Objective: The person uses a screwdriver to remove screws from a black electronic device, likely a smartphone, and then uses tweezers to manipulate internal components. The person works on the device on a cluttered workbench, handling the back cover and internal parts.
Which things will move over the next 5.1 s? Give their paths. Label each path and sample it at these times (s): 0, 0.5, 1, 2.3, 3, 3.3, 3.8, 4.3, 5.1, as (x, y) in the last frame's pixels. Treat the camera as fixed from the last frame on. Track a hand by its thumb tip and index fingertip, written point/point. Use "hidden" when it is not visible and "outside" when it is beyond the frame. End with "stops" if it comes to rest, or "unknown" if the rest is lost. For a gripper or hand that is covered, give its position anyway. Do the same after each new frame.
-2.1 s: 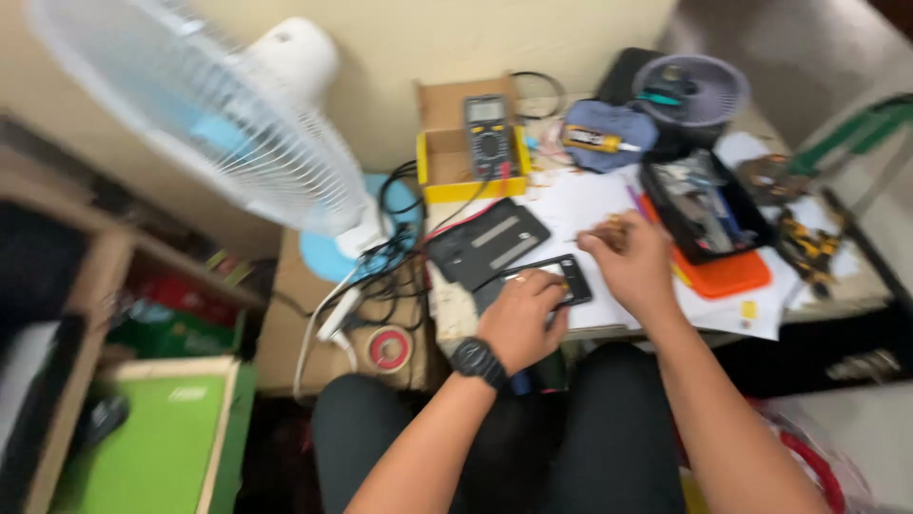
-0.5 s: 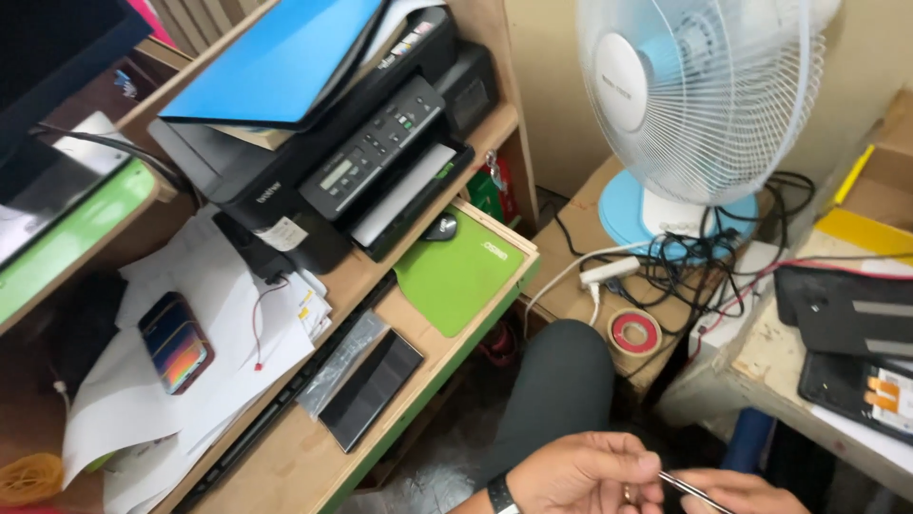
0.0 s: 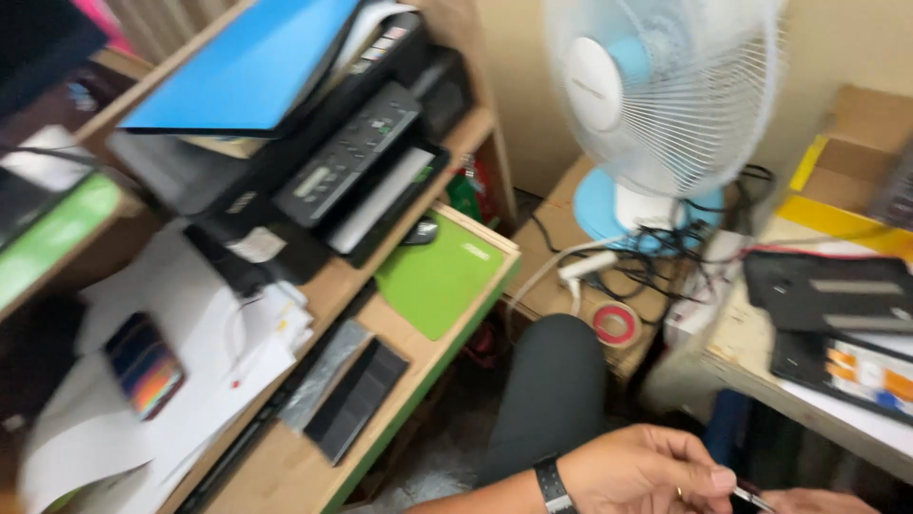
black smartphone with open back: (856, 374) (856, 374) (883, 375) (903, 379) (912, 378) (910, 377) (911, 378) (907, 383) (903, 381)
metal tweezers: (752, 500) (906, 511) outside outside outside outside hidden hidden hidden
left hand: (722, 475)/(714, 474) (875, 478)/(856, 483) outside outside outside outside outside outside outside
right hand: (755, 502)/(739, 487) outside/(912, 496) outside outside outside outside outside outside outside

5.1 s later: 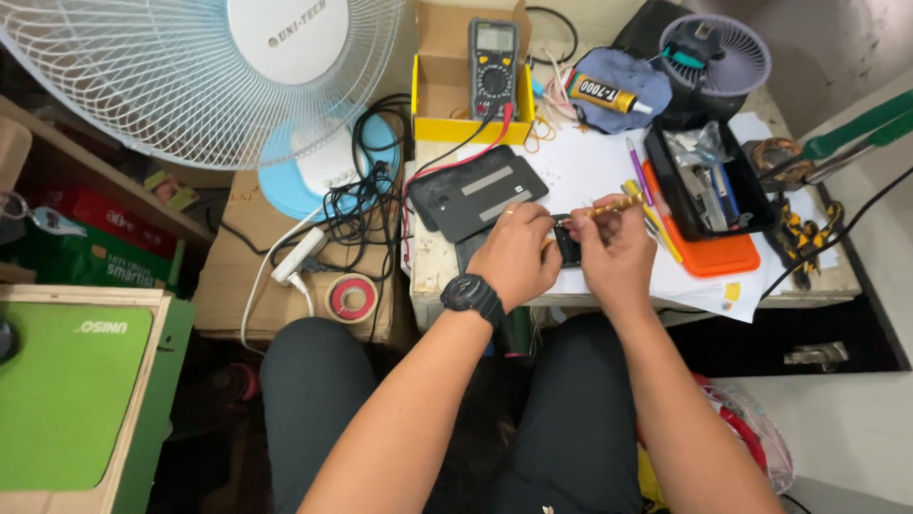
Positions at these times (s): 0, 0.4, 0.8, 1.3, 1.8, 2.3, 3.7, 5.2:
gold precision screwdriver: (605, 210) (581, 198) (588, 193) (585, 193) (586, 197) (593, 195) (606, 212) (599, 165)
metal tweezers: hidden hidden hidden hidden hidden hidden (601, 218) (586, 187)
right hand: (584, 218)/(596, 209) (572, 214)/(571, 200) (574, 214)/(578, 201) (564, 210)/(610, 150) (570, 198)/(579, 156) (575, 199)/(589, 156) (600, 221)/(598, 205) (580, 186)/(588, 191)

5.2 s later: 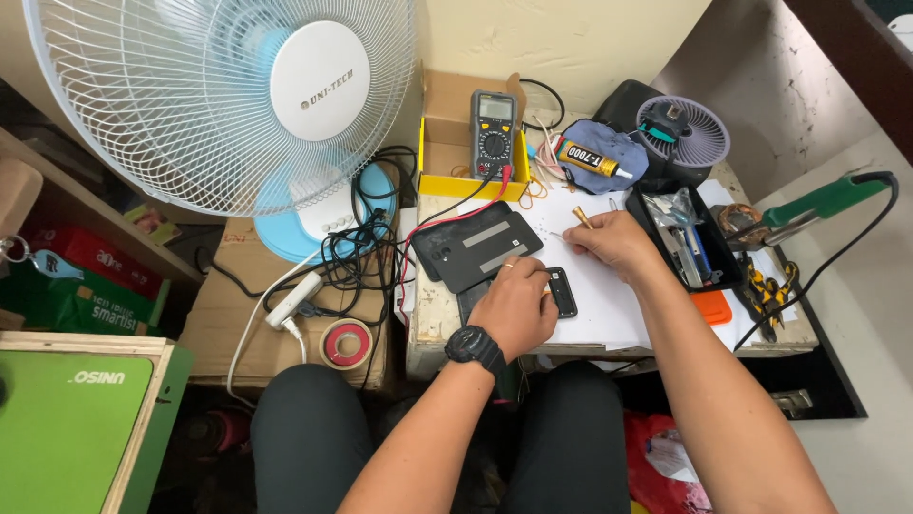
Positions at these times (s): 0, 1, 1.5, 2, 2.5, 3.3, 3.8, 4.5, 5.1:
black smartphone with open back: (542, 297) (520, 299) stops
gold precision screwdriver: (585, 220) (592, 288) (590, 288) (609, 278) (621, 251) (615, 263) (607, 262) (593, 254) (592, 261)
metal tweezers: (573, 240) (582, 290) (585, 292) (601, 279) stops
right hand: (568, 239)/(574, 243) (586, 292)/(582, 290) (585, 292)/(581, 290) (601, 286)/(600, 281) (613, 262)/(611, 259) (595, 269)/(604, 259) (589, 268)/(598, 256) (579, 261)/(605, 216) (579, 263)/(587, 222)

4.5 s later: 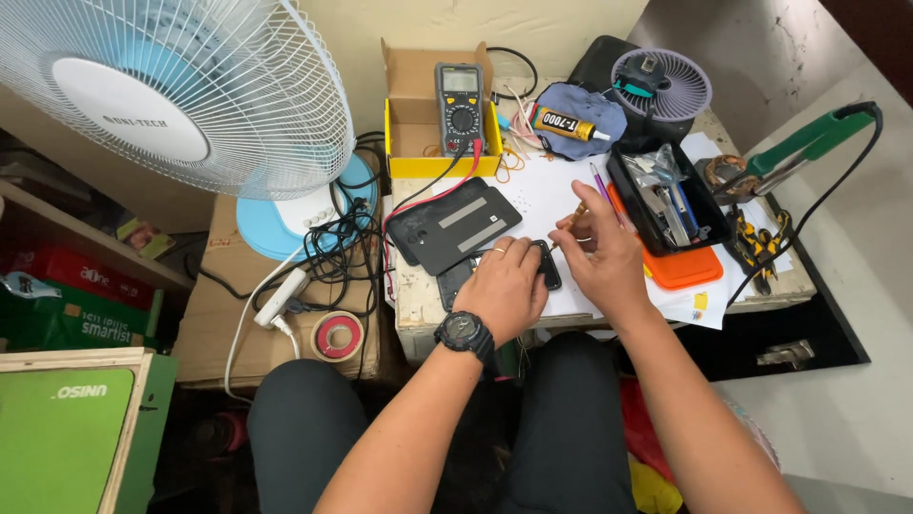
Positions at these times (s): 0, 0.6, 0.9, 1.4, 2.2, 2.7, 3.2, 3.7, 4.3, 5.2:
gold precision screwdriver: (571, 221) (568, 228) (568, 234) (569, 231) (604, 206) (573, 233) (557, 192) (555, 193) (552, 193) (585, 271)
metal tweezers: (583, 247) (583, 247) (583, 247) (583, 247) (583, 247) (570, 229) (548, 199) (546, 202) (543, 202) (569, 271)
right hand: (558, 231)/(579, 181) (556, 232)/(558, 189) (558, 233)/(563, 192) (556, 230)/(561, 193) (594, 220)/(612, 169) (573, 241)/(567, 229) (553, 201)/(546, 191) (551, 203)/(548, 197) (550, 202)/(546, 196) (575, 275)/(569, 268)

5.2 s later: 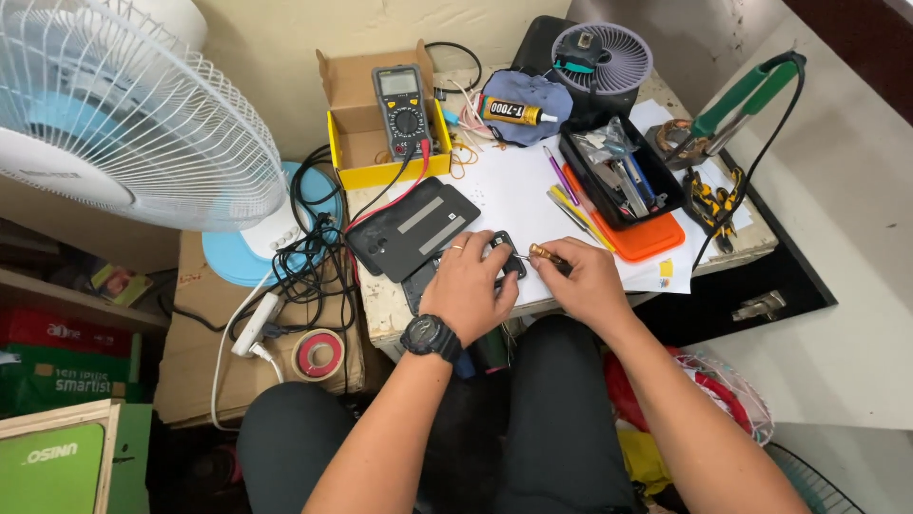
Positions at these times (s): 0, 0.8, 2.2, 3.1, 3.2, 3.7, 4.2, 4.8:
gold precision screwdriver: (548, 256) (545, 256) (577, 220) (555, 222) (555, 224) (534, 224) stops
metal tweezers: (531, 258) (530, 259) (548, 242) stops
left hand: (513, 276)/(507, 249) (513, 277)/(511, 257) (517, 277)/(511, 259) (517, 277)/(508, 254) (518, 277)/(508, 254) (517, 278)/(508, 255) (518, 278)/(508, 255) (514, 284)/(499, 230)
right hand: (538, 261)/(532, 255) (538, 263)/(531, 257) (568, 225)/(575, 205) (533, 239)/(547, 221) (532, 239)/(545, 222) (520, 245)/(531, 217) (521, 235)/(531, 184) (515, 234)/(513, 198)

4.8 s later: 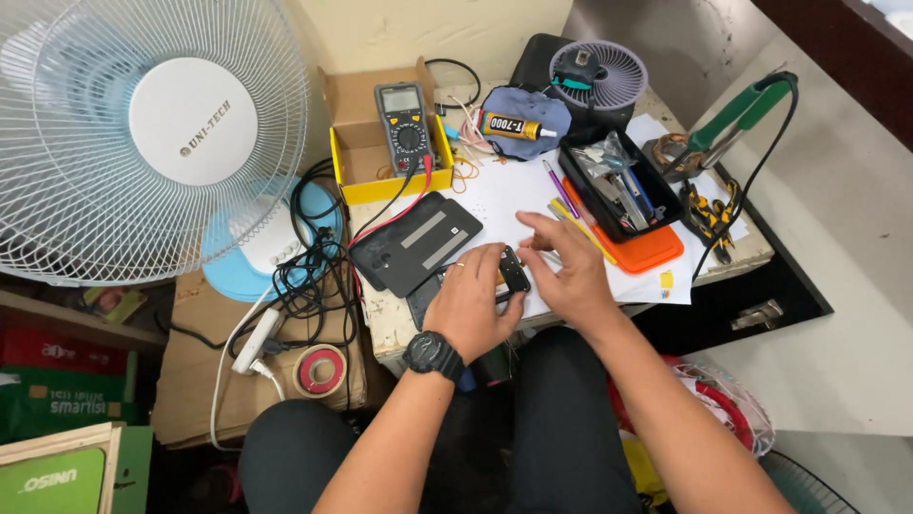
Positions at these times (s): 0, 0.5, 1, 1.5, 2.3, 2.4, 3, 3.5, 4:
gold precision screwdriver: (531, 241) (537, 244) (535, 241) (539, 242) (572, 252) (576, 254) (600, 261) (552, 291) (553, 249)
left hand: (517, 298)/(501, 245) (506, 306)/(500, 243) (512, 306)/(499, 241) (513, 303)/(499, 244) (513, 303)/(500, 246) (513, 301)/(501, 246) (513, 305)/(503, 234) (508, 229)/(505, 211) (448, 314)/(404, 275)
right hand: (519, 249)/(516, 214) (524, 248)/(519, 215) (525, 249)/(522, 215) (524, 254)/(530, 212) (516, 255)/(512, 216) (510, 257)/(514, 219) (589, 259)/(618, 225) (530, 287)/(526, 272) (527, 261)/(533, 242)

